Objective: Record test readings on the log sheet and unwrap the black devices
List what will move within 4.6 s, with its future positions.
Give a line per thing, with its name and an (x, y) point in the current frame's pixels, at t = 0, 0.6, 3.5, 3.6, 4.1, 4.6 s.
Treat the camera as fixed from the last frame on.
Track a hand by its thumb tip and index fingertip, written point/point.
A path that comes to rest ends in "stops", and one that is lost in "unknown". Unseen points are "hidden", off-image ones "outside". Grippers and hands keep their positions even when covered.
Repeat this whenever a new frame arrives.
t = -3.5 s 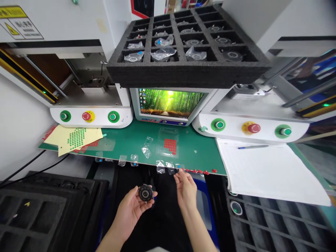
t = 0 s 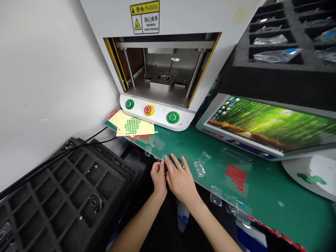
clear protective film: hidden hidden (86, 230) (162, 224) (201, 187) (197, 181)
left hand: (163, 160)/(164, 166) (159, 168)/(160, 157) (83, 225)/(80, 230) (158, 225)/(151, 227) (207, 185)/(198, 185) (203, 182)/(194, 184)
right hand: (167, 170)/(164, 160) (171, 170)/(163, 160) (202, 237)/(195, 234) (210, 242)/(200, 240) (214, 206)/(200, 189) (204, 193)/(196, 176)

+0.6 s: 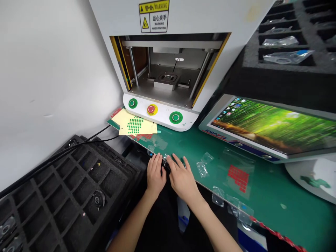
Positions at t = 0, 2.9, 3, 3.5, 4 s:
clear protective film: hidden (90, 227) (166, 223) (204, 187) (199, 181)
left hand: (161, 167)/(163, 156) (87, 222)/(84, 227) (162, 224)/(155, 225) (210, 185)/(201, 186) (206, 183)/(197, 184)
right hand: (173, 170)/(166, 160) (204, 237)/(197, 234) (212, 241)/(202, 240) (217, 206)/(203, 189) (207, 193)/(199, 176)

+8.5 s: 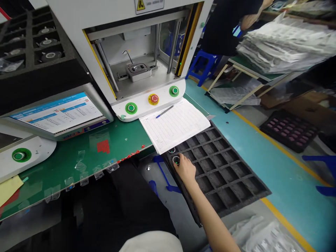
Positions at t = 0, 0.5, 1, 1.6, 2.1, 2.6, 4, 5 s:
round black device: (176, 160) (177, 160) (162, 180) (108, 204) (80, 226) (81, 216) (97, 215) (58, 245)
round black device: (172, 150) (172, 150) (172, 150) (172, 150) (172, 150) hidden (173, 156) (82, 224)
right hand: (176, 162)/(178, 157) (177, 161)/(179, 154) (169, 184)/(159, 169) (114, 208)/(112, 197) (88, 231)/(75, 242) (119, 151)/(126, 149) (169, 155)/(170, 154) (85, 225)/(73, 223)

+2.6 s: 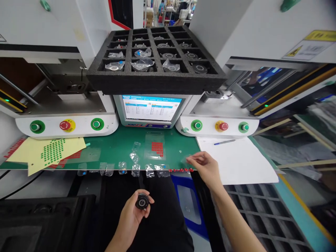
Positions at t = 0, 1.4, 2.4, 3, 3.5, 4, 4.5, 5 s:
round black device: (142, 202) (157, 210) (137, 223) (134, 237) (132, 248) (133, 247) (135, 244) (133, 234)
round black device: hidden (220, 186) (157, 215) (155, 215) (153, 222) (154, 222) (156, 220) (152, 214)
left hand: (139, 189)/(148, 194) (165, 205)/(165, 204) (153, 213)/(149, 222) (149, 223)/(149, 225) (147, 234)/(148, 227) (148, 236)/(148, 224) (149, 234)/(150, 227) (147, 223)/(145, 226)
right hand: (188, 157)/(191, 158) (218, 183)/(217, 182) (169, 219)/(164, 212) (168, 226)/(161, 226) (161, 226)/(159, 227) (158, 230)/(156, 232) (165, 225)/(158, 231) unknown

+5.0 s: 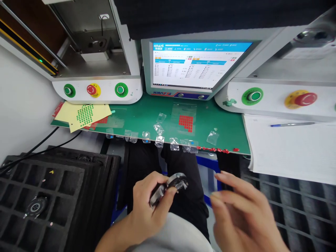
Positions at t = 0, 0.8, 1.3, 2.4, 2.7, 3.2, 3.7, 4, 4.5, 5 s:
round black device: (158, 195) (163, 185) (171, 177) (161, 180) (161, 171) (147, 126) (144, 119) stops
round black device: (177, 182) (183, 181) (182, 191) (176, 180) (211, 132) (211, 124) stops
clear protective film: hidden (188, 187) (224, 157) (226, 133) stops
left hand: (172, 189)/(171, 191) (181, 184)/(177, 188) (190, 182)/(181, 181) (177, 175)/(171, 173) (165, 162)/(170, 165) (154, 121)/(154, 121) (147, 118)/(145, 116) (147, 118)/(145, 115) (177, 118)/(179, 112) (179, 119)/(182, 113)

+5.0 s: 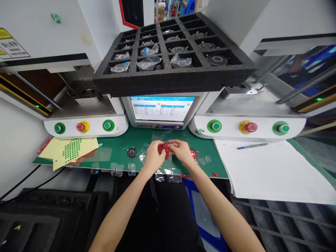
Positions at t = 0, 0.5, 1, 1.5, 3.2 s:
clear sheet of red stickers: (164, 150) (174, 200) (162, 229) (161, 223) (173, 159)
left hand: (162, 150)/(164, 145) (164, 196)/(169, 187) (160, 231)/(175, 227) (158, 231)/(172, 219) (136, 155)/(135, 145)
right hand: (168, 143)/(171, 141) (187, 186)/(185, 178) (170, 228)/(160, 227) (169, 227)/(161, 233) unknown

